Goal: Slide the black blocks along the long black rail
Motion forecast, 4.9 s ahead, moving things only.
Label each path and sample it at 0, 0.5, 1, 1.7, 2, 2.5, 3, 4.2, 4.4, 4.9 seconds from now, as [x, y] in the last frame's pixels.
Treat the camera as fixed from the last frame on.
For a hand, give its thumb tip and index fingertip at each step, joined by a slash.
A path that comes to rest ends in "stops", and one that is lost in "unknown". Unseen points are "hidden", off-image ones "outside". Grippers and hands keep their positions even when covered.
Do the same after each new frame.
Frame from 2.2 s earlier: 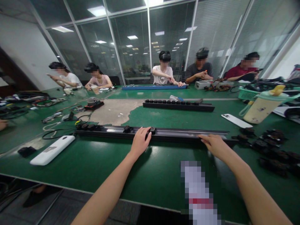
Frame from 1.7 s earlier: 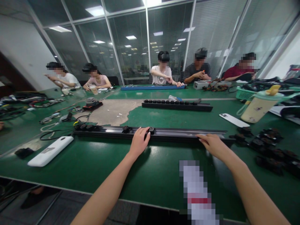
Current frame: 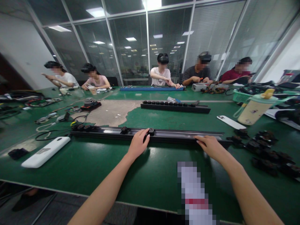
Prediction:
left hand: [149, 135]/[151, 129] [151, 137]/[151, 129] [152, 139]/[152, 129] [153, 139]/[153, 130] [153, 139]/[153, 130] [153, 139]/[153, 130] [153, 139]/[153, 130] [154, 140]/[154, 130] [154, 140]/[154, 130] [156, 142]/[155, 130]

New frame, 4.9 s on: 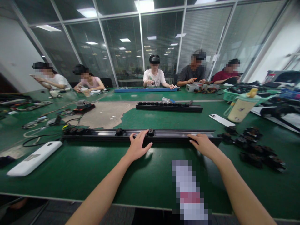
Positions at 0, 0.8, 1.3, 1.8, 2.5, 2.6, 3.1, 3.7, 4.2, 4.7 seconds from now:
small black sliding block: [151, 133] [152, 132] [153, 132] [154, 133] [155, 133] stops
right hand: [191, 140]/[188, 135] [182, 138]/[179, 137] [174, 139]/[170, 137] [163, 145]/[157, 138] [164, 143]/[158, 136] stops

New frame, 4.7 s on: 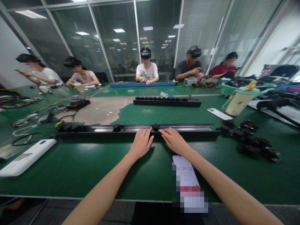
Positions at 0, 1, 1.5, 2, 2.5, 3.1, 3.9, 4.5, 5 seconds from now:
left hand: [153, 137]/[154, 129] [153, 137]/[153, 130] [153, 136]/[154, 129] [153, 136]/[154, 130] [153, 136]/[154, 130] [153, 136]/[154, 130] [135, 129]/[134, 125] [136, 133]/[129, 130] [136, 132]/[127, 126]

